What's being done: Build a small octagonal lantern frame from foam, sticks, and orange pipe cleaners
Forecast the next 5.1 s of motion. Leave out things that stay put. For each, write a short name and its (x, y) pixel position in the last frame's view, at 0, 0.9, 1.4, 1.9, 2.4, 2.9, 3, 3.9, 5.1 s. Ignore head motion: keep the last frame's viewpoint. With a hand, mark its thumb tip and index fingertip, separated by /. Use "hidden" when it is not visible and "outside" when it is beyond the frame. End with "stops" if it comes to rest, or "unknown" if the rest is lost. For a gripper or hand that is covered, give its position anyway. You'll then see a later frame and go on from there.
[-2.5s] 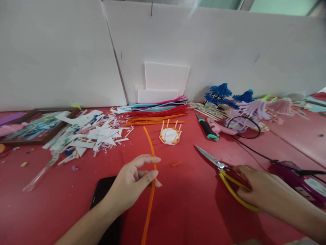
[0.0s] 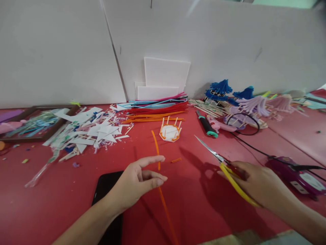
long orange pipe cleaner: (159, 174) (161, 167) (172, 179) (166, 161) (176, 174) (160, 182) (161, 187) (157, 184) (166, 187)
left hand: (166, 182)/(163, 159) (155, 167)/(159, 167) (163, 162)/(168, 162) (170, 161)/(174, 165) (167, 157)/(170, 164) (166, 159)/(167, 171) (168, 161)/(169, 174) (164, 158)/(166, 168) (174, 165)/(177, 173)

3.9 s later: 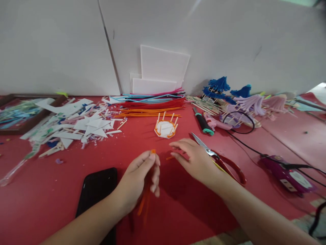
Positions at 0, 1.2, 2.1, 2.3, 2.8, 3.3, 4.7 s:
long orange pipe cleaner: (148, 184) (158, 187) (150, 193) (151, 197) (158, 142) (154, 146) (152, 146)
short orange pipe cleaner piece: (171, 158) (166, 160) (168, 169) (170, 174) hidden hidden (164, 169)
left hand: (157, 155)/(159, 167) (167, 164)/(171, 172) (174, 170)/(167, 186) (177, 175)/(169, 192) (164, 162)/(162, 155) (166, 162)/(159, 150) (165, 161)/(149, 160)
right hand: (172, 155)/(167, 151) (165, 164)/(161, 156) (170, 174)/(162, 166) (173, 176)/(169, 177) (175, 159)/(178, 166) (167, 175)/(165, 173) (166, 173)/(165, 175)

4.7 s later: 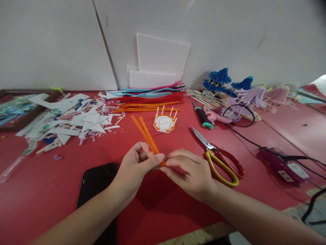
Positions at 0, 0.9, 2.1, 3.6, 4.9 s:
scissors with red and yellow handles: (212, 148) (212, 148) (217, 160) (214, 181) (211, 161)
long orange pipe cleaner: (150, 140) (153, 137) (168, 145) (172, 155) (157, 138)
left hand: (163, 155)/(148, 154) (163, 154)/(147, 147) (171, 170)/(170, 159) (174, 176)/(174, 166) (163, 159)/(159, 146)
right hand: (164, 167)/(164, 169) (163, 167)/(164, 173) (218, 168)/(225, 167) (217, 198)/(231, 189) (212, 166)/(222, 171)

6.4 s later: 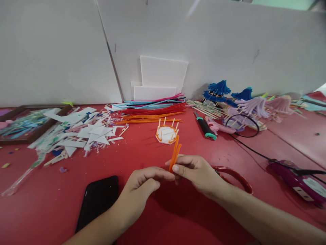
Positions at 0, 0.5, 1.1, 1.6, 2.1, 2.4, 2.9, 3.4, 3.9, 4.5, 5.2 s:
long orange pipe cleaner: (175, 155) (174, 163) (159, 157) (164, 157) (155, 153) (155, 154) (161, 157) (165, 161) (155, 155) (158, 157) (163, 154)
short orange pipe cleaner piece: hidden hidden hidden hidden hidden (177, 167) (172, 175) hidden hidden hidden hidden
left hand: (158, 185)/(174, 179) (174, 184)/(168, 172) (169, 173)/(162, 162) (172, 175)/(165, 165) (165, 168)/(156, 160) (166, 167)/(155, 160) (171, 172)/(159, 164) (176, 184)/(163, 173) (168, 172)/(152, 169) (171, 175)/(160, 173) (168, 171)/(167, 165)
right hand: (171, 168)/(168, 171) (169, 176)/(172, 182) (169, 181)/(168, 174) (169, 182)/(167, 172) (174, 170)/(165, 157) (176, 168)/(171, 154) (173, 173)/(171, 170) (169, 178)/(171, 174) (167, 176)/(166, 189) (167, 178)/(170, 185) (171, 178)/(171, 186)

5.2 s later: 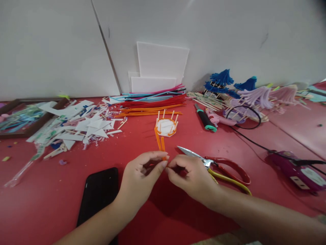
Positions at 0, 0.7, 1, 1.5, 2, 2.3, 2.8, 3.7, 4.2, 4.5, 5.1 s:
scissors with red and yellow handles: (210, 164) (210, 164) (210, 164) (217, 174) (222, 183) (223, 191) (220, 191) (213, 189) (214, 155) stops
long orange pipe cleaner: (161, 146) (160, 148) (161, 148) (163, 154) (165, 157) (173, 164) (175, 168) (173, 168) (157, 141) (159, 143) (155, 139)
left hand: (167, 162)/(165, 157) (168, 162)/(164, 153) (168, 162)/(165, 153) (167, 168)/(167, 156) (169, 172)/(168, 156) (174, 183)/(176, 166) (178, 189)/(179, 170) (176, 187)/(178, 167) (166, 166)/(160, 145) (165, 169)/(165, 149) (161, 166)/(162, 147)
right hand: (169, 169)/(169, 177) (168, 175)/(163, 174) (168, 175)/(164, 175) unknown

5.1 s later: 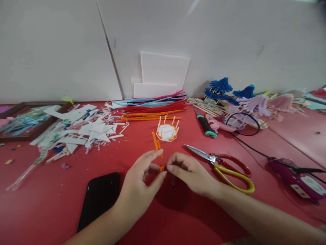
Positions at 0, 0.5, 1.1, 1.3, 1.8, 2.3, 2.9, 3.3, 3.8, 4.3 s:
long orange pipe cleaner: (157, 144) (161, 153) (174, 167) (173, 167) (166, 163) (165, 160) (168, 166) (159, 157) (159, 154) (143, 144)
left hand: (163, 171)/(164, 152) (157, 161)/(163, 158) (165, 165)/(172, 176) (168, 169)/(164, 163) (173, 174)/(164, 160) (170, 168)/(160, 159) (176, 175)/(166, 166) (169, 167)/(159, 163) (168, 166)/(165, 164) (151, 149)/(143, 147)
right hand: (167, 166)/(169, 169) (174, 158)/(171, 158) (172, 168)/(174, 173) (170, 167)/(175, 173) (175, 164)/(168, 166) (172, 167)/(173, 167) (171, 170)/(175, 163) (168, 171)/(169, 180) (167, 172)/(170, 179) (164, 198)/(149, 188)

